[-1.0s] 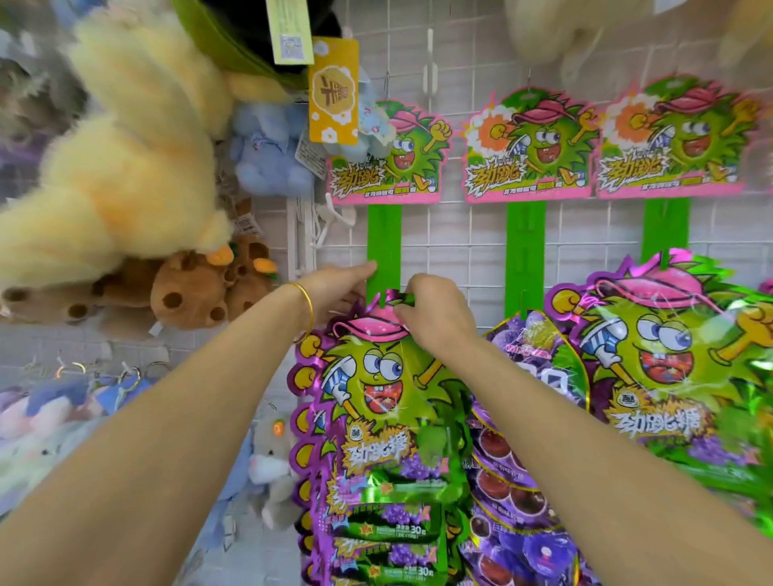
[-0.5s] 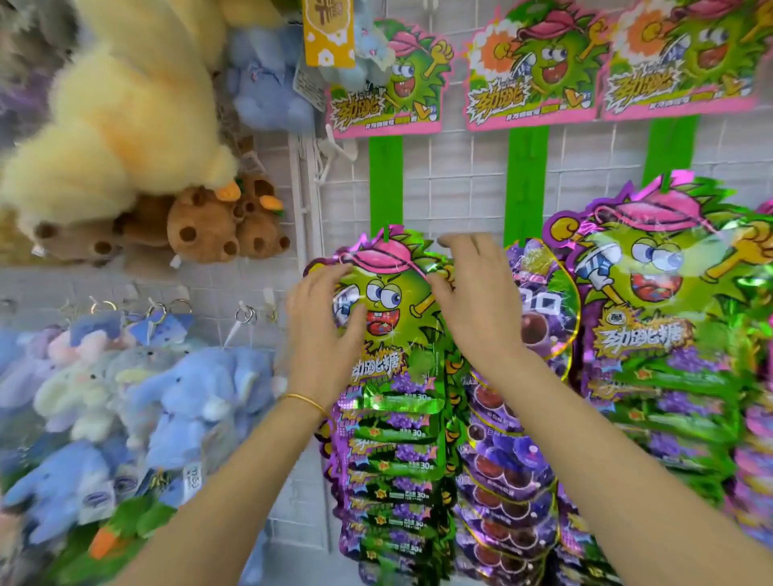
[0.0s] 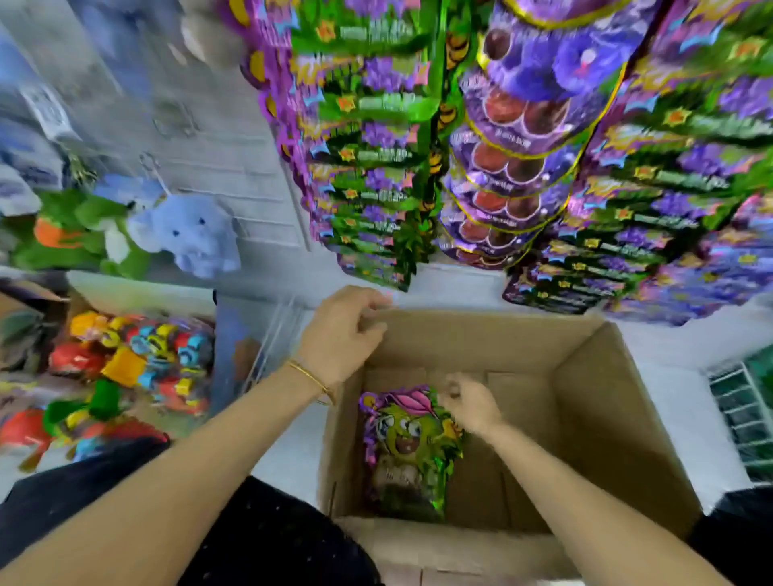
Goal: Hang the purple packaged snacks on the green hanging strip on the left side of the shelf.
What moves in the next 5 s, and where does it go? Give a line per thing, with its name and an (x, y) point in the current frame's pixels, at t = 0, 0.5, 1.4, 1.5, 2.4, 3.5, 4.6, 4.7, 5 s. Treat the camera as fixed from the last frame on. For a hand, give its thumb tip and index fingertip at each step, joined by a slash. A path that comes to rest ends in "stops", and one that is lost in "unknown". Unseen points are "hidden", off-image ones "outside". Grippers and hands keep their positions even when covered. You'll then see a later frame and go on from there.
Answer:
green and purple cartoon snack packet: (409, 449) (407, 447) (426, 269) (415, 199) outside outside outside stops
left hand: (375, 325)/(387, 307) (371, 323)/(384, 313) (389, 219)/(371, 212) (379, 117)/(357, 105) unknown
right hand: (436, 398)/(443, 386) (426, 414)/(437, 404) (454, 206)/(448, 180) (447, 88)/(446, 79) unknown

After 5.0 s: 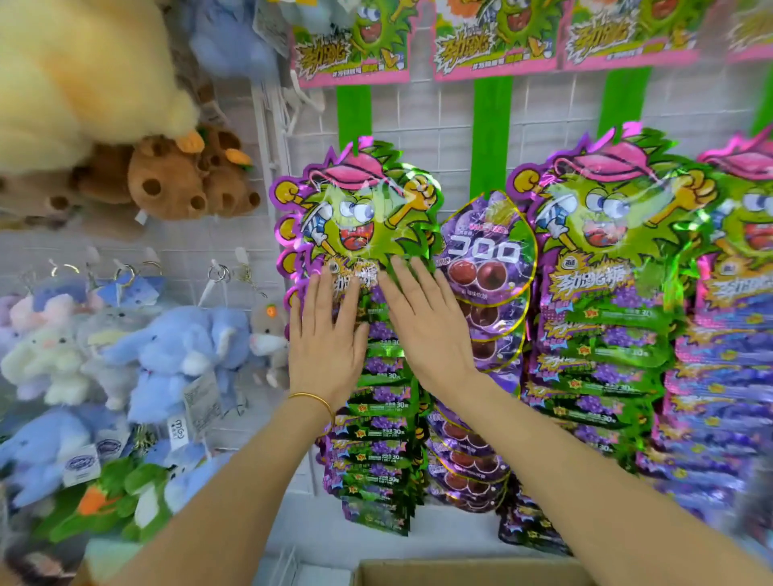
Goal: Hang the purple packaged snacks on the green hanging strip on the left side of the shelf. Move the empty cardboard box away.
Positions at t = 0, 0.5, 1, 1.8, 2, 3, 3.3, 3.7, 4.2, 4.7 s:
open brown cardboard box: (471, 574) (471, 574) outside outside outside hidden hidden hidden outside outside
left hand: (360, 321)/(349, 277) outside outside outside outside unknown
right hand: (399, 316)/(386, 269) (513, 578)/(506, 553) (466, 573)/(478, 560) (424, 517)/(456, 495) (307, 490)/(348, 477) outside outside outside outside outside

